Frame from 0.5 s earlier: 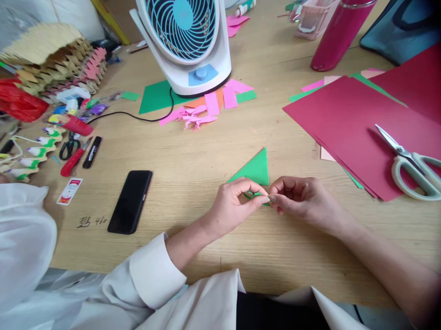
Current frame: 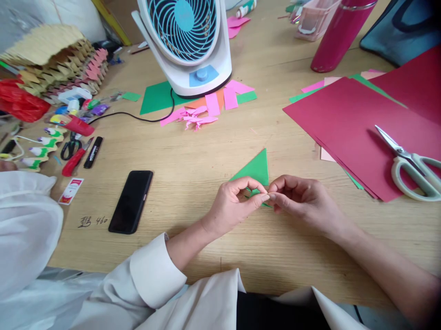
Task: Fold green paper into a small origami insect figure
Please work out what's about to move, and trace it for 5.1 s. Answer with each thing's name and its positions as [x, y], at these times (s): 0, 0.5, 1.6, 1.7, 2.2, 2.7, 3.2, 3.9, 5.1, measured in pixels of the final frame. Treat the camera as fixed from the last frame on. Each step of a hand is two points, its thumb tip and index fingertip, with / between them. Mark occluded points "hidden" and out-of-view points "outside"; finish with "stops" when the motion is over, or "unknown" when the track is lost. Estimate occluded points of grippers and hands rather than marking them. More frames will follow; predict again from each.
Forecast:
small green origami figure: [266, 198] [267, 197] [268, 196] [268, 196] [268, 198] [264, 198] [263, 197] [260, 198] [261, 187]
left hand: [270, 196]/[266, 198] [271, 196]/[266, 195] [266, 195]/[265, 199] [266, 195]/[264, 199] [265, 196]/[264, 197] [262, 194]/[260, 197] [263, 195]/[261, 197] [259, 193]/[259, 197] [264, 192]/[260, 190]
right hand: [267, 194]/[270, 199] [265, 195]/[268, 203] [265, 197]/[271, 203] [266, 196]/[271, 203] [266, 195]/[272, 202] [272, 198]/[266, 196] [273, 198]/[268, 200] [278, 194]/[277, 197] [268, 196]/[263, 196]

